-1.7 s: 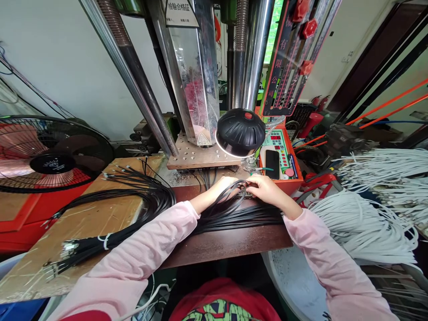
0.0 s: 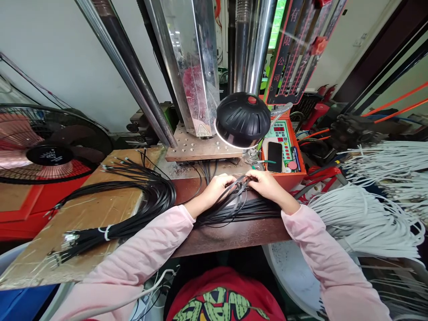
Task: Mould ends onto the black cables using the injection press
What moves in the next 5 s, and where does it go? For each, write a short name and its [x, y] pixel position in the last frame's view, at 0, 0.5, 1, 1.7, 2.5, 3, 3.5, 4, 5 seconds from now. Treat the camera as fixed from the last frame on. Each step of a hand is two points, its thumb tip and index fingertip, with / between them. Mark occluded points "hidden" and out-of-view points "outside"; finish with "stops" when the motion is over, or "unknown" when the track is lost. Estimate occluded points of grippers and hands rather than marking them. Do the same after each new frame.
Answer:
small bunch of black cables: [226, 201] [225, 200] [228, 215] [226, 222] [225, 221] [225, 205] [224, 205] [223, 205] [223, 209]
left hand: [238, 186]/[238, 188] [230, 181]/[234, 183] [229, 183]/[233, 182] [229, 188]/[233, 190] [229, 187]/[232, 191] [230, 183]/[232, 187] [232, 183]/[230, 187] [226, 183]/[224, 189] [223, 192]/[222, 195]
right hand: [250, 183]/[245, 182] [249, 189]/[243, 178] [263, 182]/[263, 185] [275, 197]/[264, 197] [256, 185]/[251, 181] [253, 184]/[249, 184] [254, 183]/[247, 183] [257, 177]/[254, 178] [255, 182]/[248, 176]

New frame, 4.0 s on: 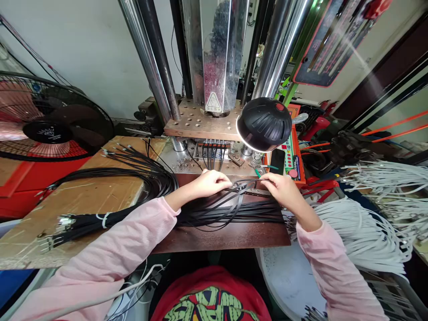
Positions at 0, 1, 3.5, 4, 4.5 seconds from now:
metal cable-holder bar: [249, 191] [243, 191] [227, 198] stops
metal cable-holder bar: [215, 144] [215, 144] [212, 155] [213, 156] [218, 154]
small bunch of black cables: [226, 205] [225, 209] [217, 221] stops
small bunch of black cables with moulded ends: [213, 160] [213, 160] [218, 180] [216, 185] [216, 187]
left hand: [230, 183]/[227, 190] [226, 192]/[224, 195] [202, 145]/[204, 150] [194, 151]/[191, 160] [202, 146]/[197, 158]
right hand: [261, 181]/[257, 182] [258, 186]/[251, 180] [220, 151]/[224, 158] unknown

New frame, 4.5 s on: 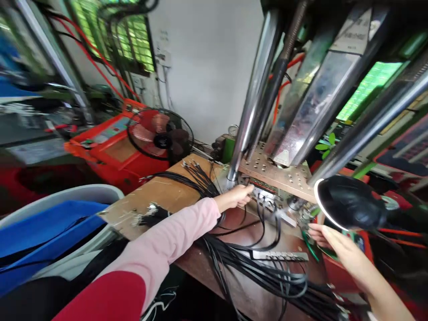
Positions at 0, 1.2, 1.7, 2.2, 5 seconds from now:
metal cable-holder bar: [280, 256] [280, 256] [280, 256] [280, 256] [266, 192]
metal cable-holder bar: [267, 197] [272, 202] [280, 203] [271, 220] [266, 226]
small bunch of black cables: [257, 278] [257, 278] [257, 278] [257, 278] [245, 234]
small bunch of black cables with moulded ends: [262, 232] hidden [226, 213] [197, 185] [197, 185]
right hand: [321, 229]/[310, 231] [275, 198]/[278, 202] [284, 209]/[285, 215] [279, 228]/[278, 226] unknown

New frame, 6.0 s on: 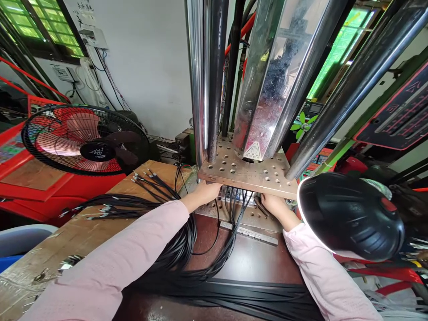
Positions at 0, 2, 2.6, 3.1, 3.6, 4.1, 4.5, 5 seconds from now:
metal cable-holder bar: [237, 193] [235, 194] [239, 211] [239, 211] [239, 211] hidden hidden hidden
metal cable-holder bar: [249, 234] [249, 234] [249, 234] [249, 234] [249, 234] [249, 234] [247, 231] [259, 240]
left hand: [218, 185]/[225, 183] [73, 320]/[102, 273] outside/[138, 279] [121, 320]/[132, 286] [120, 318]/[129, 291] [112, 309]/[147, 264] [223, 212]/[220, 199] [218, 221]/[222, 208]

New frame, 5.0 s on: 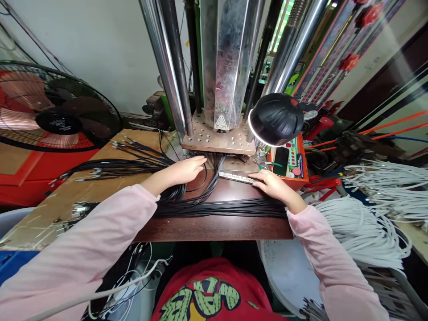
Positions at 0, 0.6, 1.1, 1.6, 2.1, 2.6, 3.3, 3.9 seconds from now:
metal cable-holder bar: [237, 177] [240, 182] [243, 183] [243, 183] [243, 183] [246, 183] [243, 181] [246, 183]
small bunch of black cables: hidden hidden [235, 206] [233, 205] [235, 189] [230, 179] [224, 185] [225, 184]
left hand: [202, 167]/[205, 160] [230, 213]/[230, 206] [229, 204]/[228, 207] [225, 205]/[228, 205] [225, 190]/[226, 196] [239, 183]/[238, 183] [245, 175]/[241, 176] [244, 175]/[236, 178]
right hand: [255, 182]/[249, 177] [261, 200]/[253, 190] [240, 209]/[238, 205] [240, 212]/[241, 205] [279, 181]/[274, 183] [249, 175]/[247, 174] [251, 176]/[244, 172] [252, 176]/[245, 175]

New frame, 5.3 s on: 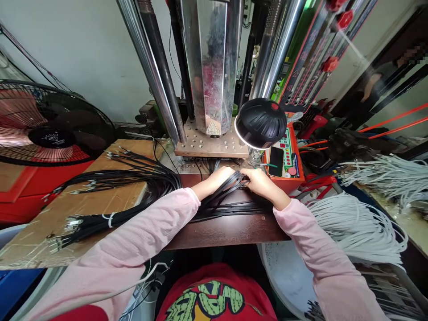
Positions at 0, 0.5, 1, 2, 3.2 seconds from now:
left hand: [238, 182]/[232, 184] [235, 177]/[229, 181] [233, 177]/[232, 181] [229, 176]/[223, 182] [225, 182]/[224, 180]
right hand: [245, 181]/[239, 181] [254, 177]/[241, 169] [250, 179]/[242, 176] [253, 189]/[251, 185] [281, 212]/[279, 212]

